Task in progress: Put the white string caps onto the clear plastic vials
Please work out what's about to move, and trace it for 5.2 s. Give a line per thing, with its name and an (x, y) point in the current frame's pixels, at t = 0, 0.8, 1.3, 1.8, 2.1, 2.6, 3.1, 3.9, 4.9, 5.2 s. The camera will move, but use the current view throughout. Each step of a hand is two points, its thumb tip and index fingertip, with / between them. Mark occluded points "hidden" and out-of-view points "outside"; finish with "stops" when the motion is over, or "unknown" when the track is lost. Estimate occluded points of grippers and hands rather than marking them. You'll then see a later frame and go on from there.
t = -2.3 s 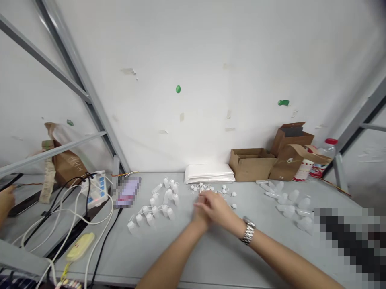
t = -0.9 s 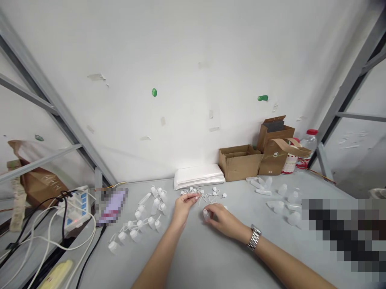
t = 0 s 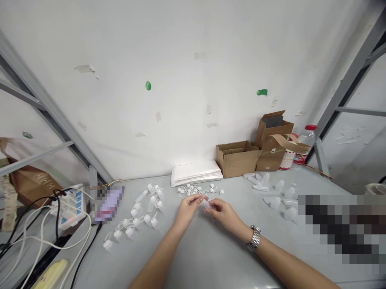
right hand: (204, 208)/(205, 210) (208, 206)/(206, 213) (210, 208)/(206, 216) (206, 207)/(206, 207) (209, 203)/(208, 212) (208, 205)/(205, 211) (210, 202)/(207, 212) (211, 203)/(208, 209) (206, 205)/(205, 211) (207, 204)/(206, 210)

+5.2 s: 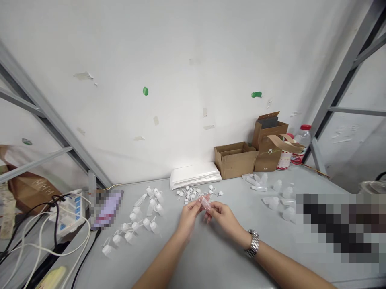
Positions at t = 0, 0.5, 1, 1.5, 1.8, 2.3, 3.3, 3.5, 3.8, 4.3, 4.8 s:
clear plastic vial: (207, 206) (206, 206) (205, 203) (214, 193) (211, 196) (205, 203) (211, 197) (212, 194) (213, 193) (214, 194) (211, 198)
thin white string: (203, 199) (201, 198) (198, 191) (210, 182) (207, 185) (199, 193) (209, 186) (210, 184) (213, 182) (213, 183) (208, 189)
left hand: (201, 198)/(207, 197) (202, 198)/(208, 197) (198, 195)/(206, 194) (189, 196)/(183, 194) (188, 200)/(186, 202) (197, 196)/(193, 197) (202, 240)/(202, 219) (199, 238)/(200, 219) (191, 201)/(190, 191) (195, 211)/(204, 205) (193, 200)/(196, 198)
right hand: (205, 206)/(205, 212) (207, 206)/(204, 215) (209, 203)/(204, 212) (217, 194)/(214, 202) (214, 196)/(209, 203) (206, 205)/(205, 210) (211, 201)/(210, 205) (212, 201)/(210, 204) (214, 199)/(212, 203) (215, 198)/(213, 203) (210, 202)/(209, 202)

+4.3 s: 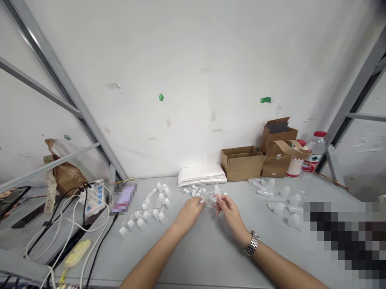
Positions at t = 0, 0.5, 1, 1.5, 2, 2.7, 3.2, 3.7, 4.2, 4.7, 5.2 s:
clear plastic vial: (218, 193) (214, 197) (208, 202) (211, 205) (209, 202) (209, 203) (208, 202) (210, 204) (207, 202) (208, 203) (210, 200)
thin white string: (217, 183) (212, 188) (202, 194) (205, 198) (204, 195) (203, 197) (203, 195) (204, 197) hidden hidden hidden
white cap: hidden (197, 196) (199, 194) (200, 197) (200, 195) (199, 196) (201, 195) (202, 196) (201, 194) (204, 199) (204, 196)
left hand: (200, 208)/(208, 204) (198, 198)/(201, 197) (200, 194)/(201, 195) (204, 197)/(202, 198) (203, 196)/(202, 195) (201, 196)/(202, 195) (202, 196)/(203, 195) (203, 196)/(204, 194) (201, 195)/(202, 194) (203, 197)/(204, 195) (206, 201)/(207, 203)
right hand: (218, 196)/(216, 201) (213, 200)/(213, 200) (208, 208)/(211, 208) (212, 210)/(213, 210) (212, 200)/(210, 208) (210, 207)/(210, 207) (212, 199)/(210, 207) (214, 198)/(209, 214) (211, 201)/(209, 211) (211, 201)/(210, 212) (215, 197)/(212, 206)

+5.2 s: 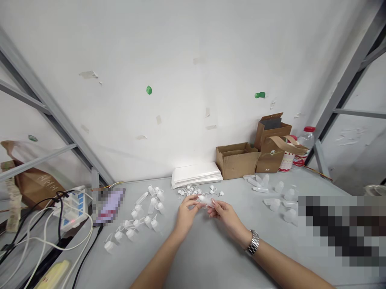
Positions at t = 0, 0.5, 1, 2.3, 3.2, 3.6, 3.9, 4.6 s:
left hand: (202, 203)/(203, 205) (202, 201)/(204, 202) (187, 193)/(188, 189) (188, 193)/(192, 190) (192, 195)/(193, 194) (193, 195)/(193, 194) (193, 196)/(193, 195) (193, 197)/(195, 198)
right hand: (213, 199)/(209, 208) (214, 197)/(213, 201) (209, 207)/(209, 209) (216, 199)/(214, 201) (210, 206)/(209, 209) (210, 206)/(209, 208) (209, 208)/(209, 209) (209, 209)/(209, 211)

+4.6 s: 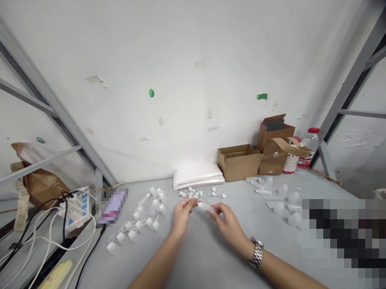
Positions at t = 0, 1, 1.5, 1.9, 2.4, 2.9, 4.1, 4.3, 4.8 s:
clear plastic vial: (206, 208) (205, 207) (208, 207) (179, 201) (172, 207) stops
white cap: (200, 206) (200, 204) (204, 204) (179, 198) (172, 204) stops
clear plastic vial: (294, 208) (294, 208) (294, 208) (294, 208) (294, 208) (297, 208) (203, 207) (203, 208) (206, 207)
left hand: (195, 199)/(197, 200) (196, 200)/(198, 199) (198, 198)/(200, 195) (219, 226)/(215, 204) (210, 218)/(212, 203) (206, 209)/(207, 210) (196, 199)/(196, 196) (197, 199)/(199, 195) (202, 202)/(204, 198)
right hand: (211, 211)/(210, 213) (210, 209)/(210, 213) (209, 211)/(208, 206) (178, 204)/(182, 202) (187, 206)/(186, 194) (304, 215)/(309, 211) (203, 213)/(202, 209) (201, 213)/(202, 211) (204, 211)/(203, 209)

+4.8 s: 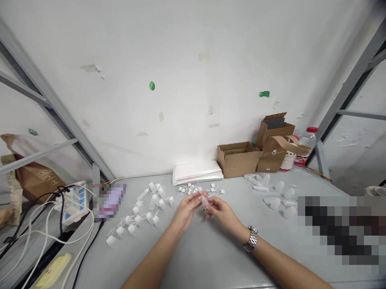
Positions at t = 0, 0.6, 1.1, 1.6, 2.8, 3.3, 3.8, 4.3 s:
clear plastic vial: (205, 202) (207, 204) (207, 203) (205, 205) (207, 205) (207, 204) (206, 205) (213, 192)
thin white string: (201, 194) (202, 197) (201, 196) (203, 197) (204, 197) (204, 195) (203, 195) (212, 183)
left hand: (202, 197)/(203, 193) (203, 198)/(206, 196) (201, 197)/(205, 194) (202, 196)/(208, 196) (202, 196)/(210, 198) (203, 196)/(210, 202) (203, 196)/(210, 197) (193, 193)/(191, 187)
right hand: (204, 206)/(203, 204) (208, 208)/(207, 207) (208, 206)/(206, 205) (205, 204)/(205, 214) (209, 205)/(205, 213) (209, 204)/(206, 210) (208, 205)/(206, 212) (216, 194)/(212, 201)

